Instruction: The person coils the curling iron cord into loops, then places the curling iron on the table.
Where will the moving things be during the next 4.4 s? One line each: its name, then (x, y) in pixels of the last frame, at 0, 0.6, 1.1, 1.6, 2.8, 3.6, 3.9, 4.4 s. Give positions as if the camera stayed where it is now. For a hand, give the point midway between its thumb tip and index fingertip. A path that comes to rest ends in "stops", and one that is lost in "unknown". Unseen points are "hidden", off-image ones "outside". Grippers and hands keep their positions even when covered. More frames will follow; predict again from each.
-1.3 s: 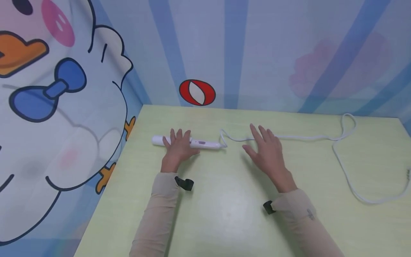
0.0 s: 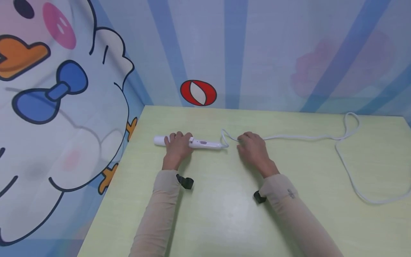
white curling iron with cord: (191, 143) (191, 144) (191, 143) (195, 137) (196, 135) (195, 138) (197, 140) (200, 147)
left hand: (193, 141) (193, 142) (193, 142) (198, 137) (200, 135) (200, 137) (202, 140) (205, 149)
right hand: (236, 141) (237, 143) (235, 140) (229, 140) (230, 144) (235, 141) (235, 137) (237, 133)

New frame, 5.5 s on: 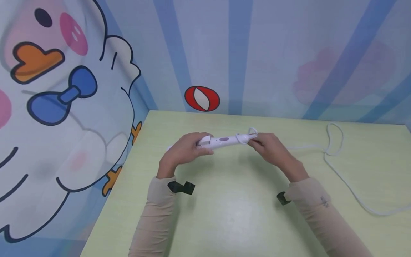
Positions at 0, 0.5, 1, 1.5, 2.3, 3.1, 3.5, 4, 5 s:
white curling iron with cord: (208, 143) (206, 138) (205, 141) (206, 146) (211, 157) (214, 147) (211, 139) (208, 141) (215, 159)
left hand: (213, 146) (212, 140) (210, 142) (210, 147) (215, 160) (218, 148) (216, 141) (213, 142) (218, 161)
right hand: (243, 142) (240, 150) (240, 147) (240, 144) (240, 153) (243, 149) (239, 149) stops

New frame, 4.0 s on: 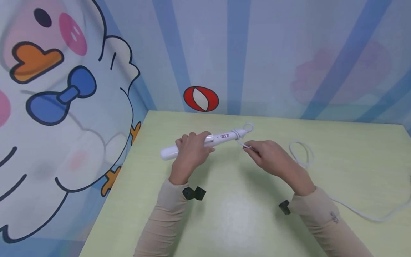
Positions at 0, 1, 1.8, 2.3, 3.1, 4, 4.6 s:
white curling iron with cord: (207, 141) (214, 158) (217, 150) (215, 145) (209, 141) (210, 151) (215, 158)
left hand: (212, 142) (217, 161) (220, 152) (218, 147) (214, 142) (213, 153) (217, 160)
right hand: (241, 150) (239, 152) (243, 147) (238, 154) (238, 159) (241, 147) (242, 148)

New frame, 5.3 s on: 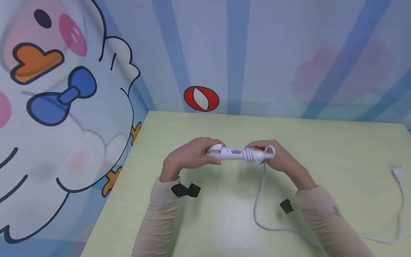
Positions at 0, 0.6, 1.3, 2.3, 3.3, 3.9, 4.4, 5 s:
white curling iron with cord: (219, 152) (216, 146) (213, 142) (208, 142) (215, 154) (221, 154) (221, 151) (222, 146)
left hand: (222, 154) (220, 148) (218, 144) (212, 144) (216, 156) (224, 155) (222, 153) (224, 147)
right hand: (244, 150) (239, 152) (237, 156) (241, 149) (239, 151) (243, 147) (240, 155) (237, 151)

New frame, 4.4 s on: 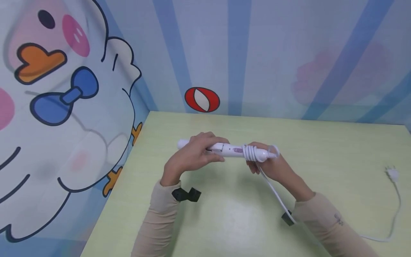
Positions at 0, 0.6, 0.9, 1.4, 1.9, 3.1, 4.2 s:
white curling iron with cord: (223, 149) (223, 145) (220, 142) (212, 138) (211, 146) (227, 157) (220, 141)
left hand: (224, 151) (226, 146) (224, 143) (216, 138) (213, 146) (228, 157) (224, 141)

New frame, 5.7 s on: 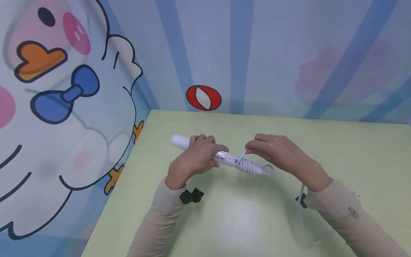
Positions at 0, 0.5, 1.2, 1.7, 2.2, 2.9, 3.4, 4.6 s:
white curling iron with cord: (220, 156) (224, 157) (226, 146) (219, 138) (214, 138) (215, 152) (221, 163) (229, 149)
left hand: (222, 158) (225, 157) (229, 147) (223, 138) (217, 139) (216, 152) (221, 165) (230, 150)
right hand: (244, 152) (244, 152) (240, 156) (238, 157) (240, 161) (244, 154) stops

